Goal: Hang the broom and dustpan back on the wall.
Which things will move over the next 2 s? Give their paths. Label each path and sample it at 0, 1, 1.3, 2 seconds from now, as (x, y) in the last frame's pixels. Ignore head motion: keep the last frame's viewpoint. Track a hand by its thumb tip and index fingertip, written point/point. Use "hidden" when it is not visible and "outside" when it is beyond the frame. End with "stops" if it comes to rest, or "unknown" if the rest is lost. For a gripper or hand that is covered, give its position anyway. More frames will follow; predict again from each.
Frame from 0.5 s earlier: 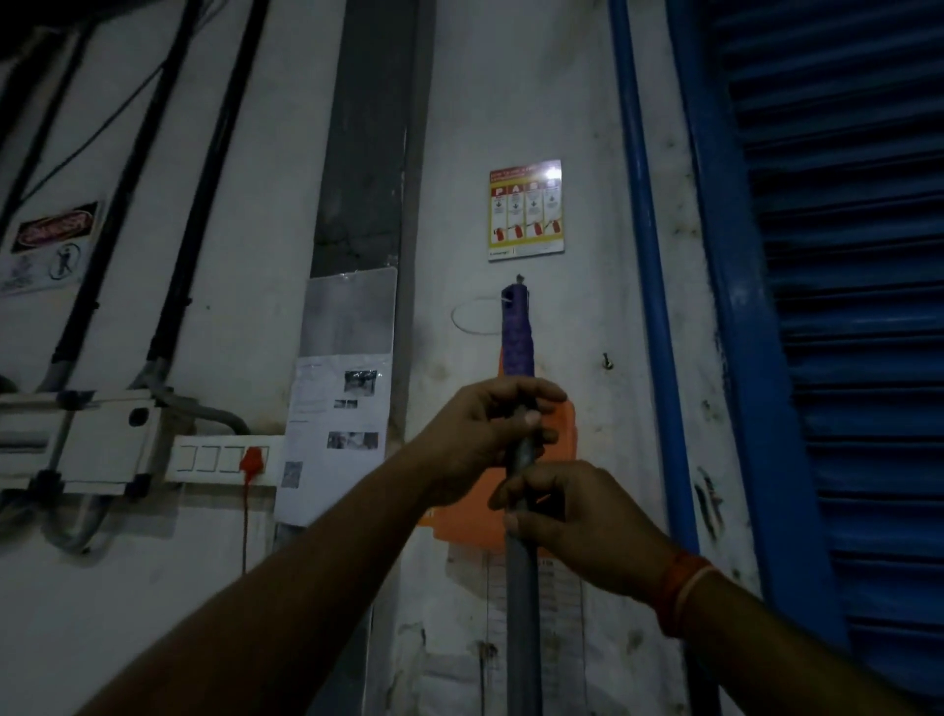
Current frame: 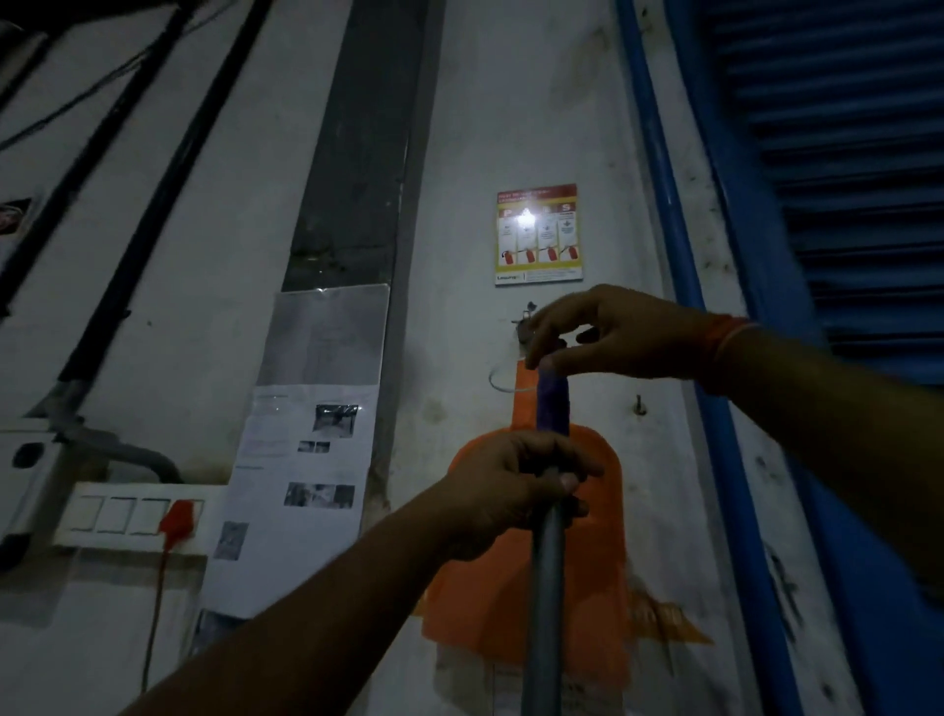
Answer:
grey-handled broom with purple tip: (547, 554) (539, 474) (543, 485) (521, 517)
left hand: (570, 482)/(594, 470) (529, 415)/(542, 405) (535, 429)/(552, 417) (531, 475)/(554, 445)
right hand: (543, 363)/(526, 358) (523, 294)/(519, 288) (514, 324)/(518, 320) (523, 347)/(515, 343)

